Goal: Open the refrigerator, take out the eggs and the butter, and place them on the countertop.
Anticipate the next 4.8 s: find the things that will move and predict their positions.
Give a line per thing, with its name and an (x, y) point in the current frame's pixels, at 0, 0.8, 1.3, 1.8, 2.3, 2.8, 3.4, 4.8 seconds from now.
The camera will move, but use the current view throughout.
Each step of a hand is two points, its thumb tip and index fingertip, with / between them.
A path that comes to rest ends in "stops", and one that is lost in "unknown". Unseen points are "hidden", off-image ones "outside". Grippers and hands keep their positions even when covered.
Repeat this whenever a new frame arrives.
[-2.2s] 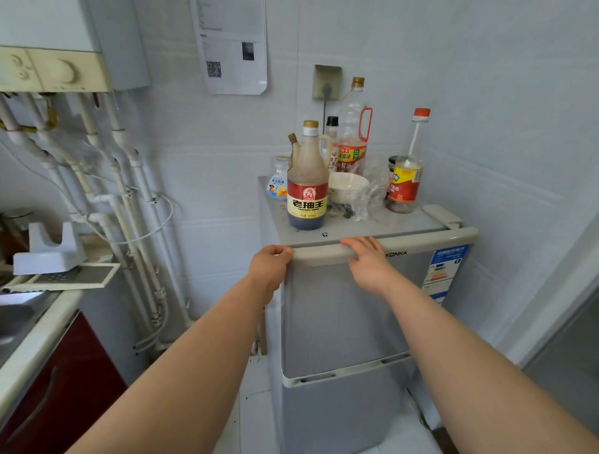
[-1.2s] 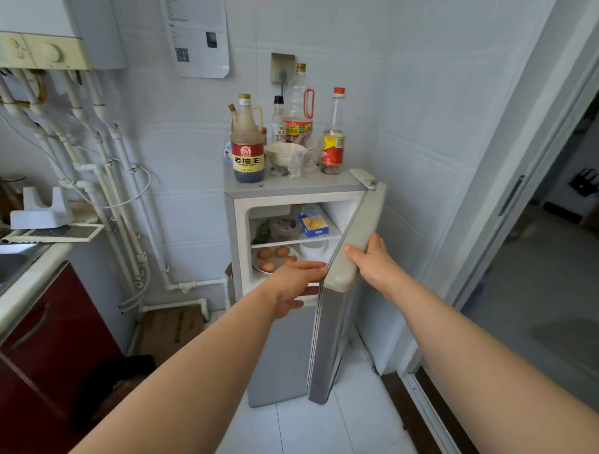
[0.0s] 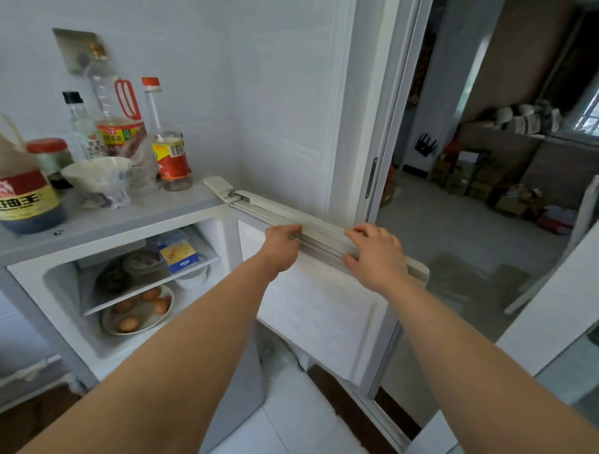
grey upper refrigerator door: (318, 295) (298, 265) (298, 265) (298, 265) (298, 265) (298, 265) (298, 265) hidden
brown egg: (129, 324) (129, 324) (129, 324) (129, 324) (121, 320) (131, 319) (142, 318) hidden
left hand: (293, 240)/(299, 229) (265, 240)/(276, 226) (179, 315)/(185, 309) (122, 337)/(127, 330) (130, 323)/(133, 321) (136, 318)/(135, 316) (147, 317)/(138, 314) unknown
right hand: (345, 250)/(345, 228) (321, 215)/(316, 209) (231, 271)/(226, 271) (184, 304)/(179, 303) (161, 305)/(159, 299) (154, 311)/(147, 299) (159, 308)/(158, 297) unknown

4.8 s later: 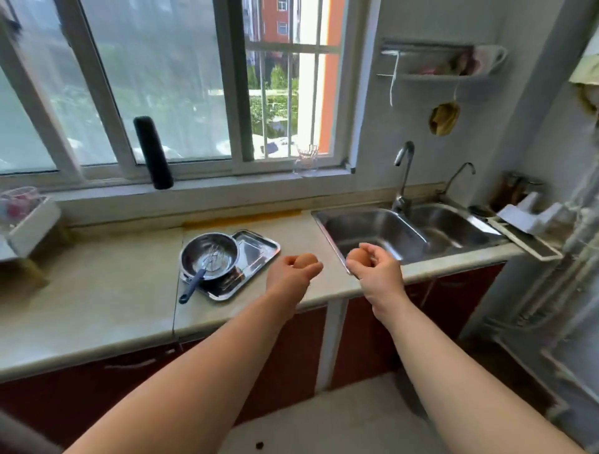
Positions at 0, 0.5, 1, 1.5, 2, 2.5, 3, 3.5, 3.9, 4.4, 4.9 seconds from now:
brown egg: (305, 262) (244, 235) (254, 229) (253, 227) (254, 229) (254, 228) (253, 226) (249, 219) (250, 219) (252, 220) hidden
brown egg: (358, 258) (288, 229) (279, 231) (269, 236) (266, 239) (266, 238) (264, 237) (260, 237) (257, 241) (257, 241) hidden
left hand: (323, 268)/(315, 268) (259, 244)/(251, 241) (262, 240)/(253, 234) (255, 239)/(255, 232) (255, 240)/(255, 238) (256, 241)/(256, 236) (253, 240)/(253, 234) (251, 234)/(253, 234) (273, 230)/(271, 225) (347, 224)/(348, 225) (513, 311)/(510, 312)
right hand: (343, 262)/(356, 246) (281, 235)/(289, 223) (276, 241)/(277, 232) (268, 246)/(268, 238) (267, 248)/(266, 241) (265, 247)/(267, 240) (265, 245)/(268, 239) (269, 244)/(272, 236) (282, 235)/(288, 227) (363, 237)/(373, 231) (560, 352)/(579, 350)

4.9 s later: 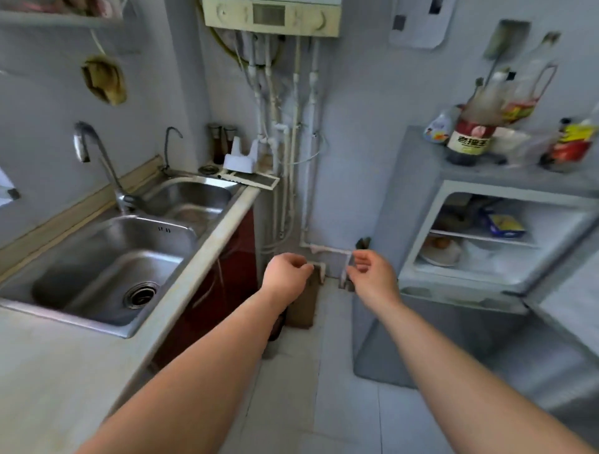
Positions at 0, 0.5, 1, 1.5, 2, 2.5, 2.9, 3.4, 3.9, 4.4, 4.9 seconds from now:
brown egg: (441, 242) (441, 242) (441, 242) (441, 242) (441, 242) (441, 242) (441, 242) (445, 243) (447, 246) (471, 255) (477, 225)
left hand: (311, 264)/(307, 263) (447, 281)/(440, 277) (455, 269)/(450, 269) (463, 266)/(460, 265) (469, 260)/(462, 257) (442, 252)/(435, 239) (431, 244)/(424, 236) (449, 245)/(443, 237) (454, 244)/(445, 242) (480, 250)/(470, 253) (489, 220)/(472, 220)
right hand: (347, 269)/(351, 257) (491, 294)/(493, 283) (497, 287)/(496, 281) (497, 275)/(495, 269) (493, 269)/(489, 264) (478, 257)/(472, 251) (469, 251)/(465, 245) (467, 250)/(464, 243) (475, 252)/(471, 245) (504, 254)/(498, 253) (494, 223)/(521, 222)

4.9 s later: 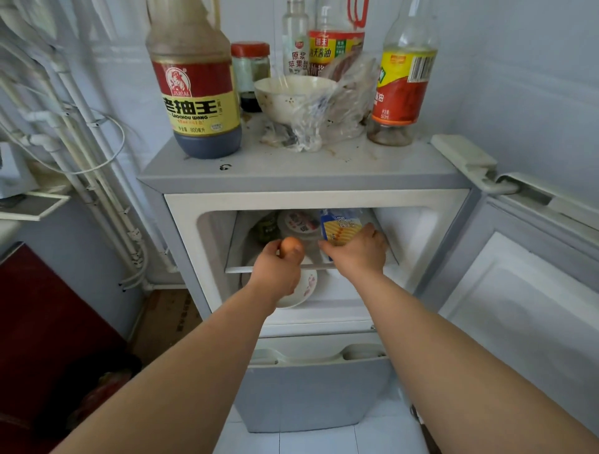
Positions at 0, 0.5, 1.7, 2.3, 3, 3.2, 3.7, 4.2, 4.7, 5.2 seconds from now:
grey upper refrigerator door: (529, 314) (529, 314) (529, 314) outside hidden hidden hidden outside (290, 370) (323, 324)
brown egg: hidden hidden (350, 369) outside outside hidden outside (10, 404) (93, 306) (107, 282)
brown egg: (291, 248) (284, 251) (360, 314) outside hidden hidden hidden outside (31, 260) (52, 240)
blue and yellow butter box: (343, 230) (342, 234) (534, 304) outside hidden hidden (489, 434) (214, 230) (203, 170) (204, 160)
left hand: (296, 242)/(286, 240) (289, 243)/(280, 246) (369, 323)/(377, 337) outside unknown
right hand: (318, 240)/(364, 227) (326, 251)/(362, 240) (506, 378)/(590, 389) unknown

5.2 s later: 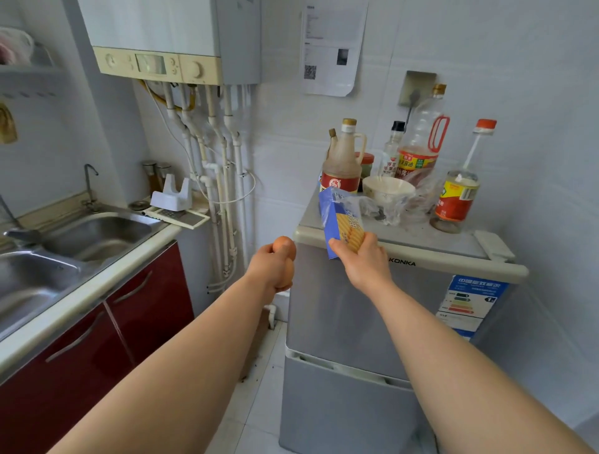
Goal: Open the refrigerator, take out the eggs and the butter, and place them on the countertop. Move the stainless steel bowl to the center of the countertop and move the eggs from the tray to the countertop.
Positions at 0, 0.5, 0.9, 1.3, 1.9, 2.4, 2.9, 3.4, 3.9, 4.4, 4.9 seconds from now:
grey upper refrigerator door: (393, 314) (402, 327) (402, 327) hidden hidden hidden hidden hidden hidden hidden hidden
brown egg: (286, 272) (232, 284) (93, 339) outside hidden hidden hidden hidden hidden hidden hidden
brown egg: (284, 248) (227, 270) (26, 350) outside hidden outside outside outside outside outside outside
blue and yellow butter box: (343, 225) (284, 240) (137, 286) outside outside outside outside outside outside outside outside
left hand: (288, 249)/(292, 257) (229, 260)/(240, 274) (22, 330)/(44, 338) outside unknown
right hand: (332, 238)/(357, 242) (278, 261)/(298, 256) (113, 326)/(154, 299) outside outside outside outside outside outside outside outside

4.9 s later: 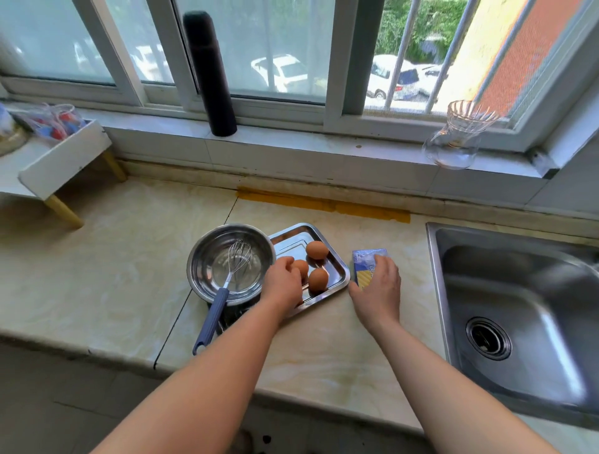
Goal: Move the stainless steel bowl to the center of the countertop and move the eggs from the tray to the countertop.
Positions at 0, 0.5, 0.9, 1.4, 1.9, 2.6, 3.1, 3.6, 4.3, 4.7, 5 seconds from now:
blue and yellow butter box: (369, 270) (377, 279) stops
stainless steel tray: (281, 281) (281, 281) (281, 281) (281, 281) (273, 285) (241, 268) (215, 252) (207, 248) (192, 244) stops
stainless steel bowl: (230, 264) (230, 264) (230, 264) (230, 264) (230, 264) (230, 264) (230, 264) (171, 220) (186, 208) (257, 234) (300, 262)
whisk with blue handle: (225, 288) (225, 288) (225, 288) (225, 288) (225, 288) (225, 288) (225, 288) (225, 288) (180, 230) (245, 254) (289, 283)
left hand: (294, 269)/(289, 258) (220, 257)/(222, 251) (188, 268)/(175, 254) (183, 286)/(188, 286) (209, 297)/(219, 295) (177, 272)/(183, 272) (152, 248)/(157, 253) (149, 242)/(147, 245) (158, 219)/(154, 227) (211, 236)/(212, 244) (256, 267)/(256, 271)
right hand: (352, 280)/(376, 257) (311, 269)/(306, 255) (276, 273)/(284, 265) (280, 282)/(280, 280) (297, 311)/(304, 310) (261, 297)/(255, 294) (231, 286)/(229, 282) (218, 282)/(216, 282) (228, 257)/(226, 258) (269, 257)/(261, 256) (329, 286)/(319, 284)

